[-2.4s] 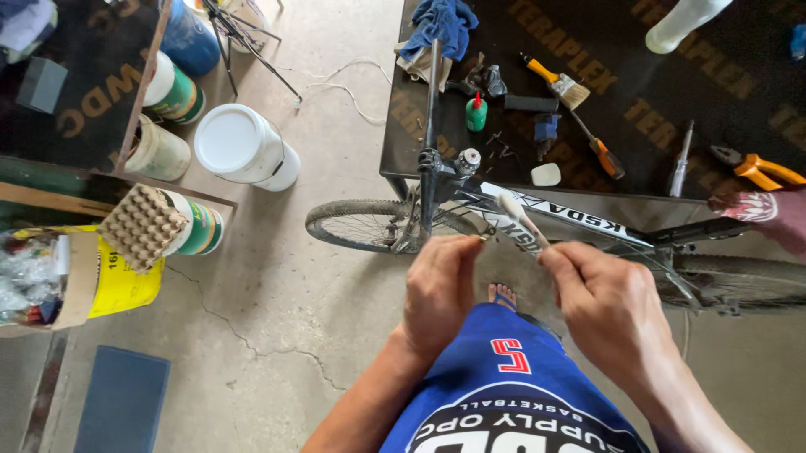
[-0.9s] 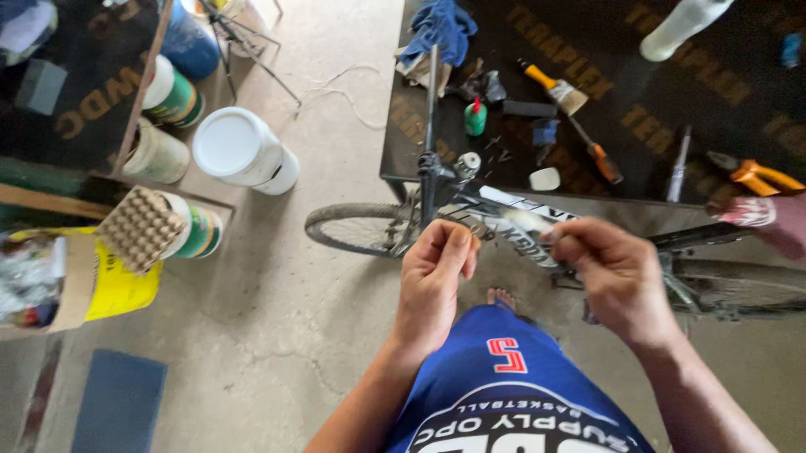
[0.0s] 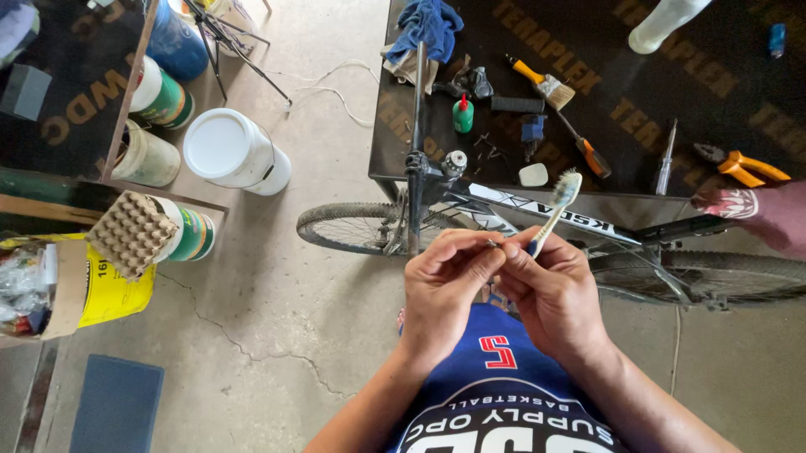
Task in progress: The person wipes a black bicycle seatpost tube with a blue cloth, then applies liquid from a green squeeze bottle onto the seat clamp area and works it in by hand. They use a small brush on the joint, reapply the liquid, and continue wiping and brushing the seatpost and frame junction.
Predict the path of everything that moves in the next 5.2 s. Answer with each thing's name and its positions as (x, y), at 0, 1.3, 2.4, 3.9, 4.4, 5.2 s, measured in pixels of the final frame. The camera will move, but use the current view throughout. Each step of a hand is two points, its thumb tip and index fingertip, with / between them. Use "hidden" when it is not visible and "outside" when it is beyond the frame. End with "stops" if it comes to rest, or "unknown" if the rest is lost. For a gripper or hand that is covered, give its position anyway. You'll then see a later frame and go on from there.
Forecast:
white and blue toothbrush: (549, 224) (425, 263) (550, 163) (533, 181) stops
green squeeze bottle with red nozzle: (462, 116) (462, 116) (462, 116) (462, 116) (455, 129) (413, 135)
small metal bolt: (494, 243) (397, 259) (406, 249) (371, 204) (348, 175) (384, 149)
left hand: (495, 254)/(496, 237) (392, 262)/(388, 251) (400, 248)/(403, 246) (365, 203)/(364, 204) (344, 175)/(346, 177) (370, 167)/(379, 152)
right hand: (517, 247)/(508, 248) (448, 279)/(442, 266) (552, 181)/(563, 171) (468, 194)/(478, 193) (457, 156)/(471, 127) (427, 203)/(472, 169)

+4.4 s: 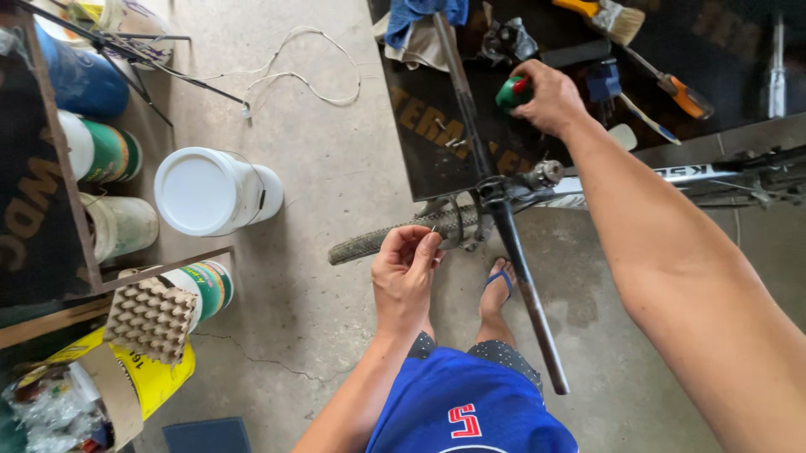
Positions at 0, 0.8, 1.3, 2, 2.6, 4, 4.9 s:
green squeeze bottle with red nozzle: (514, 93) outside outside outside outside outside outside
small metal bolt: (435, 229) (539, 243) (532, 243) (521, 262) (534, 280) (538, 279) (537, 286)
left hand: (433, 233)/(432, 230) (527, 271)/(533, 250) (521, 260)/(524, 236) (507, 284)/(510, 259) (519, 293)/(520, 270) (521, 290)/(522, 270) (522, 303)/(526, 280)
right hand: (512, 114)/(517, 70) (659, 321)/(702, 247) (793, 364)/outside (761, 317)/(750, 260) (749, 297)/(732, 241) (731, 297)/(739, 213) (686, 302)/(767, 233)

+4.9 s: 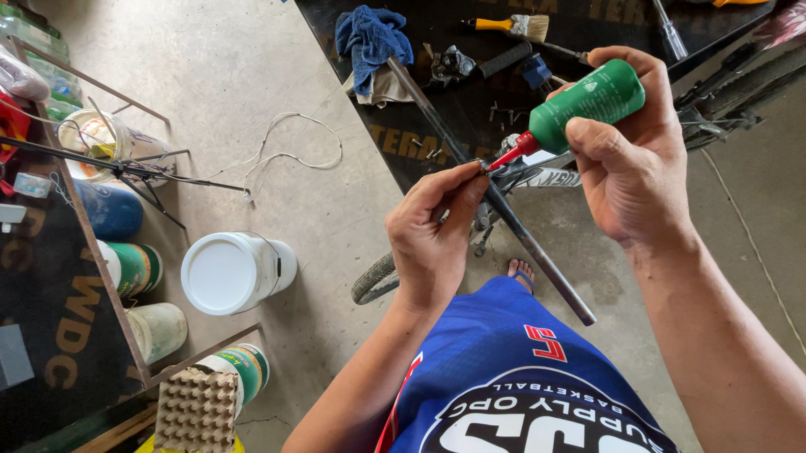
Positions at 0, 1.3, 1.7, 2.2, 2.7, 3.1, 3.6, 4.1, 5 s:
green squeeze bottle with red nozzle: (584, 107) (588, 109) (590, 108) (590, 108) (594, 111) (587, 115) (597, 112) (602, 114) (607, 115)
right hand: (571, 126)/(600, 66) (577, 128)/(604, 67) (579, 127)/(606, 65) (575, 129)/(606, 64) (580, 130)/(609, 63) (572, 140)/(602, 66) (584, 133)/(613, 66) (587, 136)/(617, 69) (589, 141)/(623, 67)

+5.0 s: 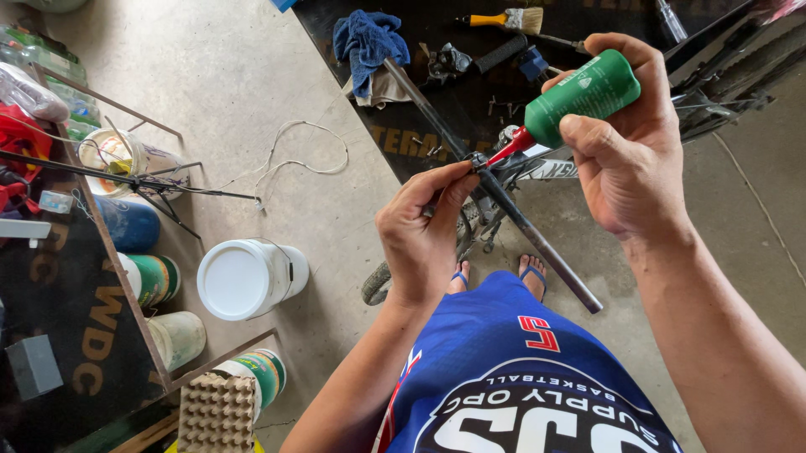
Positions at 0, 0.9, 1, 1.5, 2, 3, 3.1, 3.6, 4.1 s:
green squeeze bottle with red nozzle: (581, 99) (569, 103) (563, 99) (506, 81) (467, 105) (471, 115) stops
small metal bolt: (477, 166) (468, 165) (462, 168) (444, 170) (450, 159) (463, 155) stops
left hand: (467, 181)/(467, 165) (460, 176)/(457, 163) (454, 178)/(451, 166) (442, 178)/(438, 172) (447, 164)/(444, 157) (461, 159)/(457, 155) (462, 159)/(459, 156) (465, 161)/(461, 157) (461, 157)/(459, 167)
right hand: (567, 127)/(597, 52) (576, 111)/(583, 73) (579, 99)/(577, 80) (500, 95)/(500, 74) (474, 124)/(461, 97) (545, 152)/(557, 111) (547, 164)/(556, 124) (536, 183)/(540, 144) (539, 199)/(542, 161)

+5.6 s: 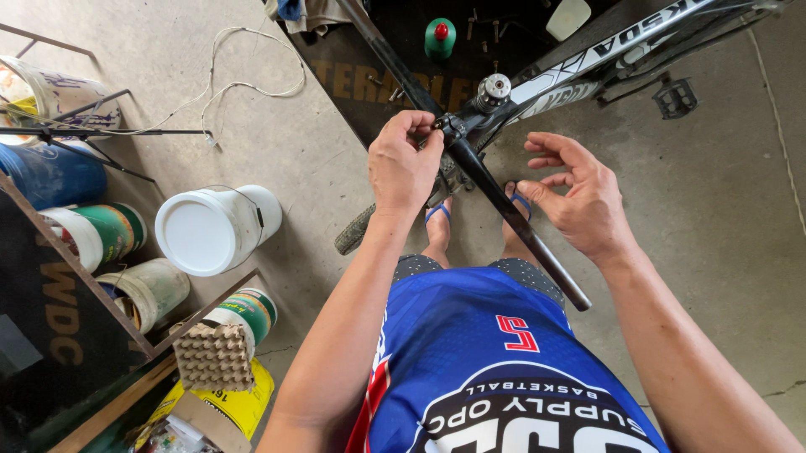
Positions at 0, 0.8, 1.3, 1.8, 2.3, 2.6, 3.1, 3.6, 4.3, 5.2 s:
white and blue toothbrush: outside outside outside outside outside outside outside outside outside (545, 208)
small metal bolt: hidden hidden hidden hidden hidden hidden hidden hidden (356, 105) (451, 204)
left hand: (437, 131)/(430, 122) (432, 124)/(424, 134) (434, 127)/(426, 127) (433, 127)/(427, 125) (431, 124)/(425, 133) (431, 124)/(419, 130) outside (345, 71)/(349, 60) (352, 116)/(355, 113) (438, 206)/(455, 202)
right hand: (522, 187)/(529, 137) (477, 177)/(485, 146) (478, 177)/(486, 145) (479, 175)/(487, 145) (477, 169)/(484, 138) (473, 168)/(480, 135) (475, 177)/(484, 144) (505, 13)/(506, 7) outside (546, 196)/(540, 184)

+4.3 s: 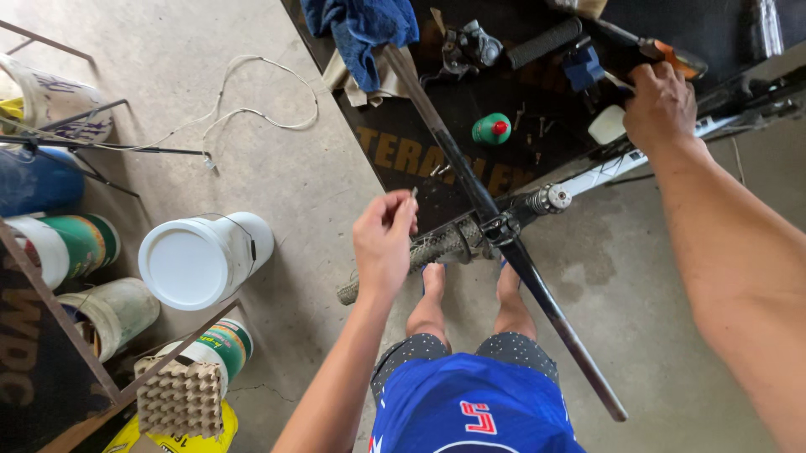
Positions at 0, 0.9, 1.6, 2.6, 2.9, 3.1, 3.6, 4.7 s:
white and blue toothbrush: (632, 88) (694, 406) outside outside outside (687, 449) outside outside
small metal bolt: (414, 193) (549, 351) (599, 412) (562, 434) (551, 433) (554, 425) (556, 420) (577, 441)
left hand: (409, 203)/(411, 199) (536, 351)/(552, 347) (593, 416)/(604, 401) (559, 450)/(561, 422) (552, 449)/(556, 426) (537, 444)/(533, 417) (542, 435)/(536, 411) outside/(559, 427)
right hand: (635, 100)/(632, 82) (664, 368)/(663, 358) (710, 431)/(707, 424) (662, 430)/(652, 431) (642, 420)/(643, 416) (661, 400)/(654, 396) (652, 429)/(649, 421) (597, 443)/(597, 437)

